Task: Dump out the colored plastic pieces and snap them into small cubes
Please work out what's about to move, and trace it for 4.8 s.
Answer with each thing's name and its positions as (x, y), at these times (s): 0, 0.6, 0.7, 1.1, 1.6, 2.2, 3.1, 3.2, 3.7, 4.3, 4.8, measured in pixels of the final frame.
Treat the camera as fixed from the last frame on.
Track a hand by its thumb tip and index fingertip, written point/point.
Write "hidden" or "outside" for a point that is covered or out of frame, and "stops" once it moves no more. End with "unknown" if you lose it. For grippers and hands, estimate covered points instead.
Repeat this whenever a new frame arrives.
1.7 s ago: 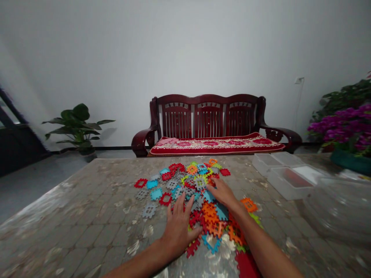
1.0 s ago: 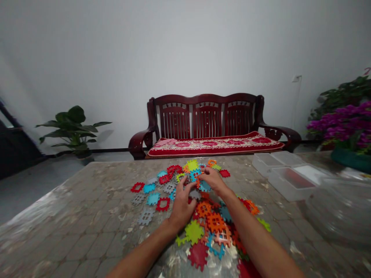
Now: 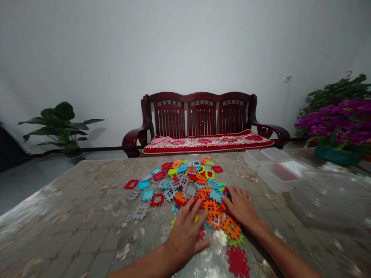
pile of colored plastic pieces: (194, 195) (189, 186) (189, 186) (189, 187) (186, 191) stops
solid red plastic piece: (238, 261) (238, 261) (238, 261) (238, 261) (238, 261) (238, 261) (247, 252) (234, 232) hidden hidden hidden
left hand: (206, 244)/(208, 213) (210, 204)/(212, 203) (207, 197)/(210, 197) (184, 173)/(187, 169) outside/(235, 241) (220, 221)/(224, 216) (246, 267)/(241, 249) (232, 243)/(230, 233) (169, 176)/(170, 173) (175, 163)/(171, 163) (174, 165)/(172, 169)

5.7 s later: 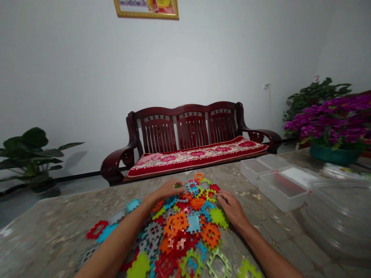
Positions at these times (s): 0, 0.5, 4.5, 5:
pile of colored plastic pieces: (181, 224) (186, 223) (180, 239) (181, 243)
left hand: (185, 190)/(183, 190) (198, 173)/(197, 176) (170, 186)/(169, 192) (158, 184)/(164, 188)
right hand: (218, 197)/(214, 197) (224, 192)/(218, 192) (215, 205)/(209, 198) (224, 196)/(219, 191)

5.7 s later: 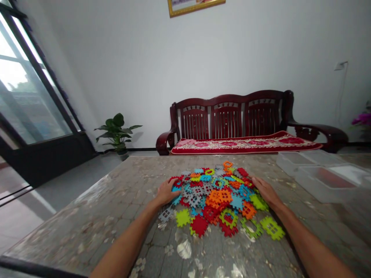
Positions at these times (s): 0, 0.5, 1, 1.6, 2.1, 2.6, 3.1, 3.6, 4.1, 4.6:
gray plastic window piece: (166, 215) (166, 215) (166, 215) (166, 215) (166, 215) (166, 215) (166, 215) (165, 214) (177, 188) hidden
left hand: (179, 192)/(177, 180) (179, 189)/(178, 184) (186, 177)/(181, 177) (179, 180)/(180, 173) (187, 173)/(185, 165) (171, 205)/(177, 194) (182, 184)/(183, 176) (168, 215)/(176, 195) (174, 199)/(179, 189) (179, 228)/(184, 213)
right hand: (252, 178)/(247, 177) (252, 179)/(248, 180) (252, 181)/(248, 180) (251, 182)/(247, 180) (251, 182)/(247, 180) (251, 182)/(247, 181) (251, 183)/(247, 180) (251, 182)/(247, 181) (251, 183)/(247, 181) (257, 193)/(251, 178)

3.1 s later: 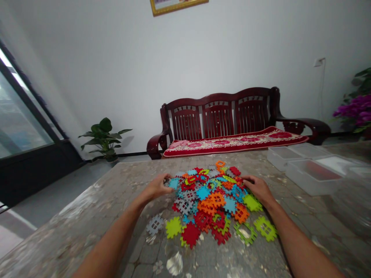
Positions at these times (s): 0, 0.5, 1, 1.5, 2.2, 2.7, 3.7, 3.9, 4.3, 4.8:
pile of colored plastic pieces: (210, 199) (210, 199) (210, 199) (210, 200) (212, 199) (211, 197) (212, 196) (214, 196) (214, 194) (212, 187)
gray plastic window piece: (155, 225) (155, 225) (167, 195) hidden hidden hidden hidden hidden hidden hidden
left hand: (172, 189)/(173, 180) (158, 225)/(167, 201) (164, 208)/(169, 195) (169, 239)/(176, 221) (188, 232)/(191, 214) (193, 229)/(195, 218) (205, 236)/(207, 195) (207, 231)/(209, 194) (207, 221)/(212, 191) (219, 205)/(221, 179)
right hand: (244, 181)/(239, 179) (243, 181)/(239, 179) (244, 181)/(240, 179) (250, 192)/(243, 176) (250, 202)/(242, 182) (248, 192)/(245, 186) (234, 197)/(232, 182) (230, 199)/(229, 182) (223, 192)/(224, 184) (220, 181)/(218, 180)

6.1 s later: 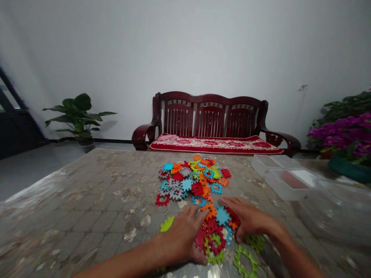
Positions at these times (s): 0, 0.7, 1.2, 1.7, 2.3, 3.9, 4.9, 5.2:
pile of colored plastic pieces: (198, 192) (197, 180) (196, 176) (192, 177) stops
lime green plastic window piece: (255, 242) (255, 242) (255, 242) (255, 242) (255, 242) (255, 242) (255, 242) (253, 227)
lime green plastic frame piece: (246, 263) (246, 263) (246, 263) (246, 263) (246, 263) (246, 263) (247, 264) (241, 242)
left hand: (206, 268)/(207, 211) (214, 200)/(219, 191) (190, 172)/(198, 158) (160, 260)/(177, 218) (165, 221)/(171, 209) unknown
right hand: (238, 241)/(218, 201) (221, 208)/(210, 191) (208, 175)/(202, 160) (230, 230)/(222, 208) (226, 225)/(209, 214) (216, 206)/(213, 190) (220, 182)/(218, 173) (257, 239)/(240, 215)

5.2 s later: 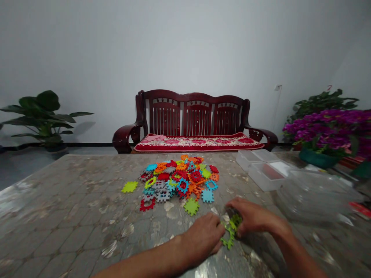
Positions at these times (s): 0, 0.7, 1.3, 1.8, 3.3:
left hand: (221, 246)/(221, 238) (158, 173)/(157, 167) (146, 178)/(144, 172) (134, 179)/(135, 174) (140, 181)/(143, 177)
right hand: (241, 231)/(226, 211) (212, 169)/(213, 162) (209, 166)/(207, 163) (216, 169)/(213, 168) (213, 172)/(209, 169)

